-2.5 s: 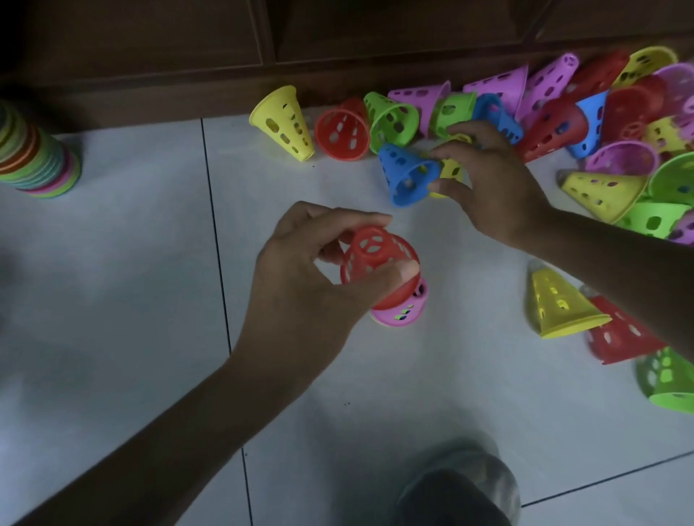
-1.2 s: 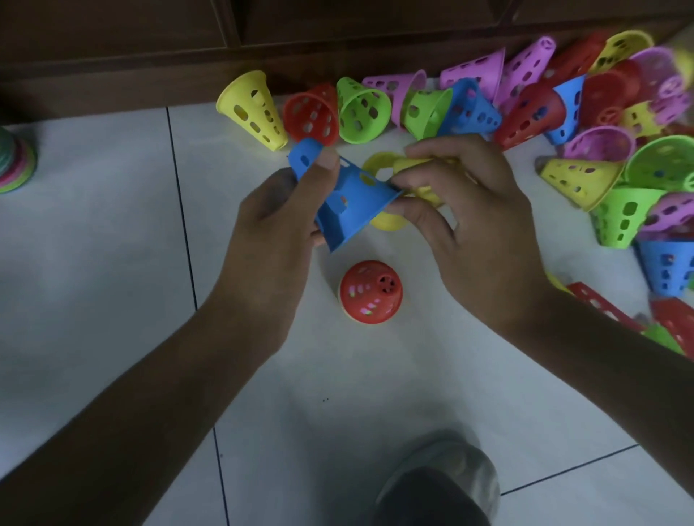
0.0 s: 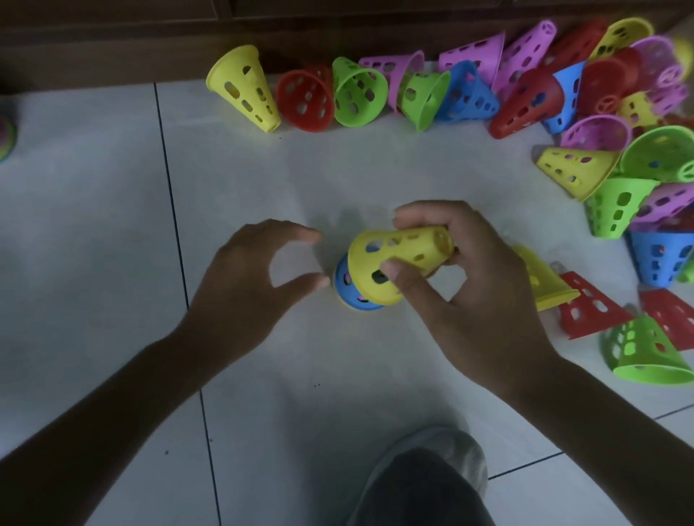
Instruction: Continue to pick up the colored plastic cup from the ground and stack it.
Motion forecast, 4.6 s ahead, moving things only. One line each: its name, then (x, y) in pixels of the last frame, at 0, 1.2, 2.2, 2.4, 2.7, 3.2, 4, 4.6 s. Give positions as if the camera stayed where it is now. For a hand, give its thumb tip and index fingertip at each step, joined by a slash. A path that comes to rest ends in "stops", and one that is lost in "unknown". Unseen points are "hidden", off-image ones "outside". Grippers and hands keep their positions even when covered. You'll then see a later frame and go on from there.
yellow plastic cup: (396, 260) (364, 275) (364, 275) (364, 275) (364, 275) (364, 275) hidden hidden
pink plastic cup: (394, 73) (383, 63) (436, 108) (441, 134) (416, 198) (400, 236) (362, 282) (362, 282)
green plastic cup: (423, 97) (416, 90) (467, 123) hidden hidden hidden hidden hidden
red plastic cup: (306, 98) (306, 98) (310, 103) (295, 114) (299, 167) (315, 217) (322, 216) (418, 173)
yellow plastic cup: (244, 87) (253, 57) (274, 111) (254, 133) (244, 183) (262, 240) (266, 237) (327, 196)
left hand: (323, 277)/(315, 238) (306, 108)/(288, 48) (289, 80)/(275, 81) (268, 99)/(253, 100) (259, 167)/(249, 164) (277, 222)/(274, 223) (282, 219)/(275, 220) (355, 195)/(352, 174)
right hand: (392, 263)/(401, 218) (392, 104)/(401, 48) (463, 105)/(469, 91) (477, 125)/(485, 101) (462, 190)/(442, 173) (453, 237)/(428, 229) (412, 269)/(404, 263) (414, 149)/(416, 142)

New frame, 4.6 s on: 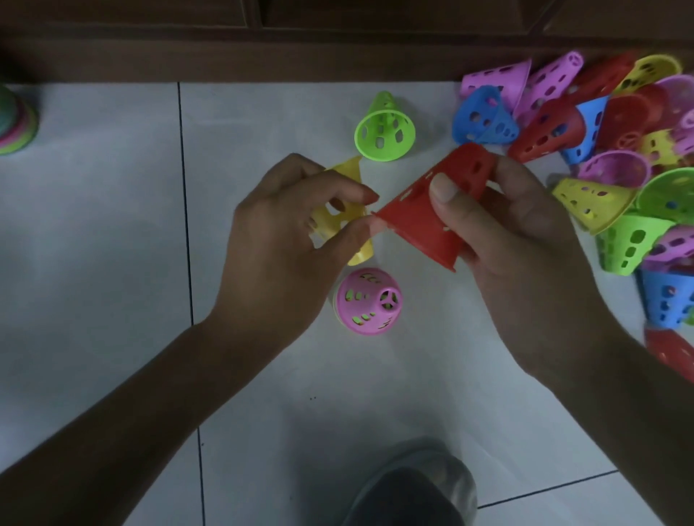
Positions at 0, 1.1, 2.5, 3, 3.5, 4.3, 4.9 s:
red plastic cup: (436, 206) (375, 306) hidden hidden hidden hidden hidden
yellow plastic cup: (340, 214) (381, 230) (368, 304) stops
green plastic cup: (384, 129) (384, 129) (384, 129) (390, 126) (388, 135) (404, 208) (413, 226)
blue plastic cup: (484, 117) (484, 117) (484, 117) (489, 109) (473, 118) (447, 214) (459, 218)
red plastic cup: (548, 130) (548, 130) (548, 130) (564, 125) (577, 121) (553, 175) (642, 289)
left hand: (370, 218)/(368, 196) (377, 236)/(399, 211) (386, 136)/(388, 108) (421, 152)/(406, 113) (405, 147)/(396, 128) (461, 171)/(449, 170) (460, 153)/(451, 197)
right hand: (434, 182)/(435, 170) (410, 257)/(422, 216) (465, 178)/(471, 155) (476, 135)/(511, 88) (473, 136)/(494, 112) (446, 233)/(462, 191) (496, 303)/(556, 234)

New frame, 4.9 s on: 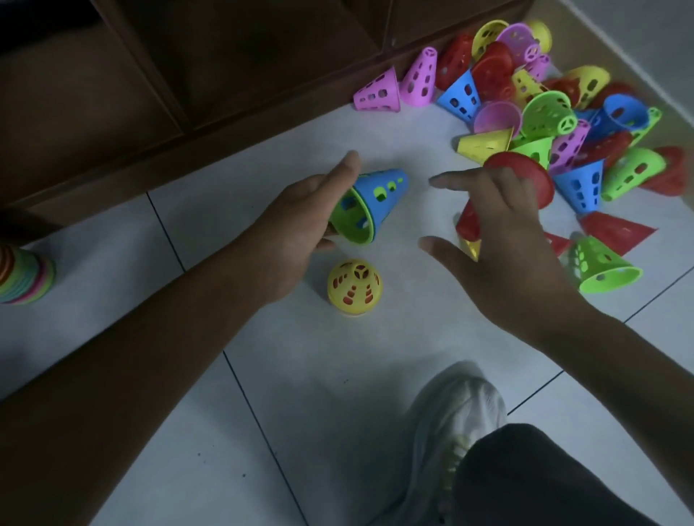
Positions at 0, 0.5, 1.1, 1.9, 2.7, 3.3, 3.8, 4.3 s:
green plastic cup: (351, 216) (356, 256) hidden hidden hidden hidden hidden hidden
blue plastic cup: (376, 197) (359, 243) (356, 309) hidden hidden hidden hidden hidden
red plastic cup: (510, 190) (468, 261) (362, 271) (358, 292) stops
yellow plastic cup: (472, 248) (472, 248) (472, 248) (472, 248) (502, 248) (493, 254) (439, 240) (415, 227)
red plastic cup: (555, 244) (555, 244) (555, 244) (555, 244) (555, 244) (530, 251) (503, 249) (495, 260)
green plastic cup: (602, 267) (602, 267) (602, 267) (602, 267) (601, 258) (578, 249) (549, 239) (533, 240)
left hand: (353, 158)/(367, 186) (371, 275)/(345, 229) (341, 308)/(335, 274) (387, 239)/(391, 228) (515, 284)/(533, 210) (488, 284)/(503, 230) (430, 274)/(458, 223) (421, 274)/(425, 208)
right hand: (425, 240)/(437, 180) (484, 266)/(518, 188) (380, 246)/(377, 205) (454, 262)/(453, 239) (589, 264)/(623, 250) (544, 245)/(566, 242) (496, 261)/(524, 253) (469, 269)/(495, 259)

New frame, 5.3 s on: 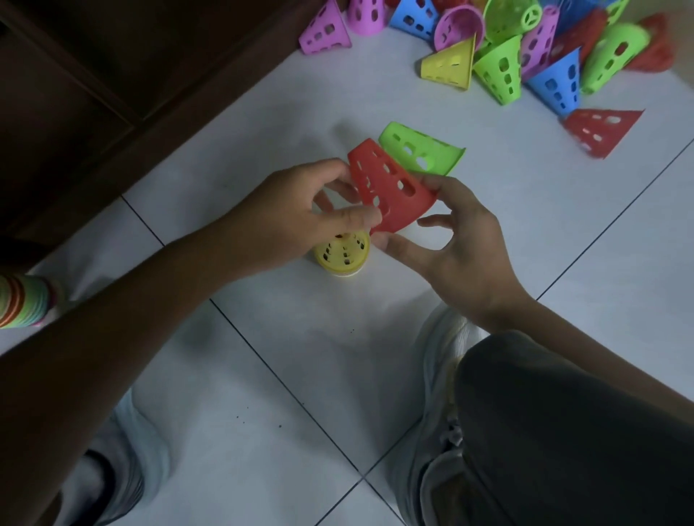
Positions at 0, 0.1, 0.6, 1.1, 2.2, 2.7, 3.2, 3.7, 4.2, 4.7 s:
red plastic cup: (388, 188) (382, 184) (332, 215) (340, 248) hidden hidden hidden hidden hidden hidden
green plastic cup: (421, 150) (415, 139) (432, 175) (396, 190) (342, 239) (340, 246) stops
green plastic cup: (512, 17) (512, 17) (512, 17) (512, 17) (512, 17) (512, 17) (512, 17) (512, 17) (502, 15) (495, 16)
blue plastic cup: (414, 16) (414, 16) (414, 16) (414, 16) (414, 16) (414, 16) (414, 16) (414, 16) (414, 16) (401, 22)
left hand: (381, 211)/(369, 193) (373, 193)/(369, 183) (340, 230)/(326, 205) (338, 237)/(326, 207) (349, 248)/(352, 214) (369, 177)/(372, 155) (400, 103)/(404, 80) (435, 76)/(442, 38) (470, 85)/(475, 35) (468, 86)/(466, 38)
right hand: (376, 230)/(410, 176) (369, 231)/(403, 170) (396, 225)/(417, 183) (433, 211)/(412, 202) (425, 224)/(423, 199) (451, 188)/(441, 164) (479, 123)/(487, 93) (492, 68)/outside (479, 87)/(497, 10) (470, 82)/(490, 15)

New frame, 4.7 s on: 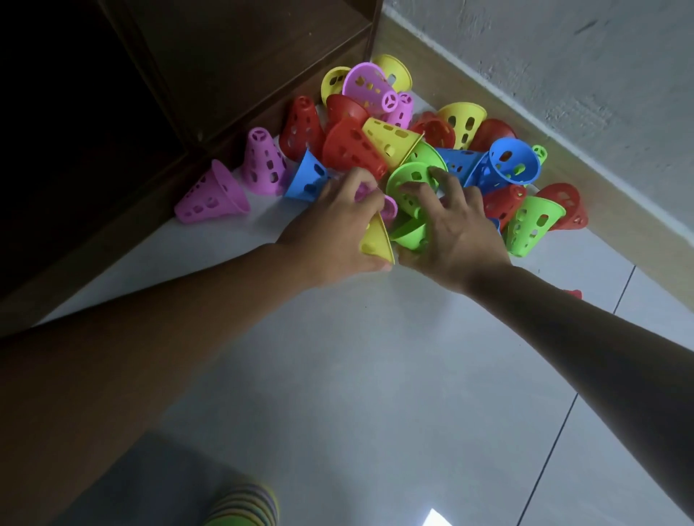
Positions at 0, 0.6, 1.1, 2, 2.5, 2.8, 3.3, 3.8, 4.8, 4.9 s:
yellow plastic cup: (376, 239) (343, 286) (297, 294) (189, 499) outside outside outside outside outside outside
pink plastic cup: (376, 203) (353, 251) (299, 257) (193, 453) outside outside outside outside outside outside
green plastic cup: (411, 187) (412, 198) (403, 214) outside outside outside outside outside hidden hidden
green plastic cup: (409, 232) (418, 244) (420, 260) outside outside outside outside outside outside outside
blue plastic cup: (308, 178) (289, 223) (301, 217) stops
left hand: (391, 267)/(382, 213) (360, 322)/(349, 250) (333, 339)/(289, 254) outside/(179, 451) outside outside outside outside outside outside
right hand: (393, 252)/(406, 186) (397, 253)/(419, 193) (405, 276)/(415, 211) outside outside outside outside unknown

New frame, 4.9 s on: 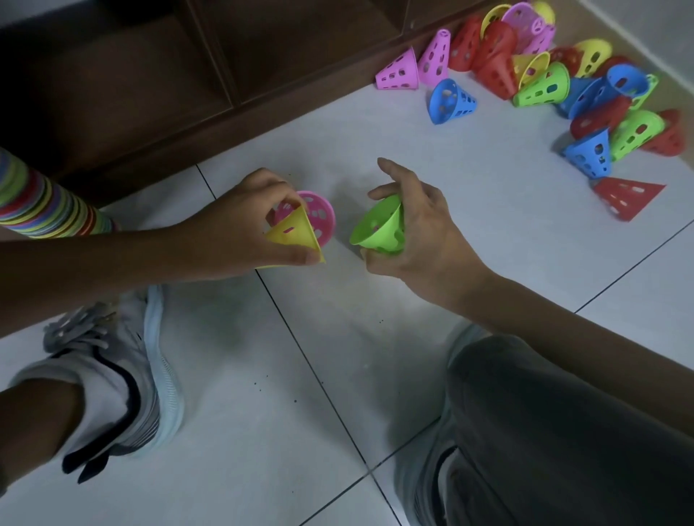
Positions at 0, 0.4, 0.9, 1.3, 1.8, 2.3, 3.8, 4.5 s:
yellow plastic cup: (294, 233) (303, 239) (307, 223) (295, 202) (328, 7) hidden (484, 122) (405, 225)
pink plastic cup: (310, 217) (318, 223) (323, 207) (316, 179) outside hidden (504, 137) hidden
green plastic cup: (381, 227) (443, 214) (430, 206) (391, 220) (395, 233) stops
pink plastic cup: (404, 225) (384, 229) (384, 229) (384, 229) hidden hidden hidden hidden
left hand: (314, 259)/(305, 208) (320, 262)/(311, 214) (329, 252)/(318, 199) (321, 247)/(309, 177) (363, 90)/outside unknown
right hand: (363, 258)/(381, 161) (408, 248)/(454, 159) (412, 234)/(429, 162) (386, 243)/(388, 185) outside/(434, 31) unknown

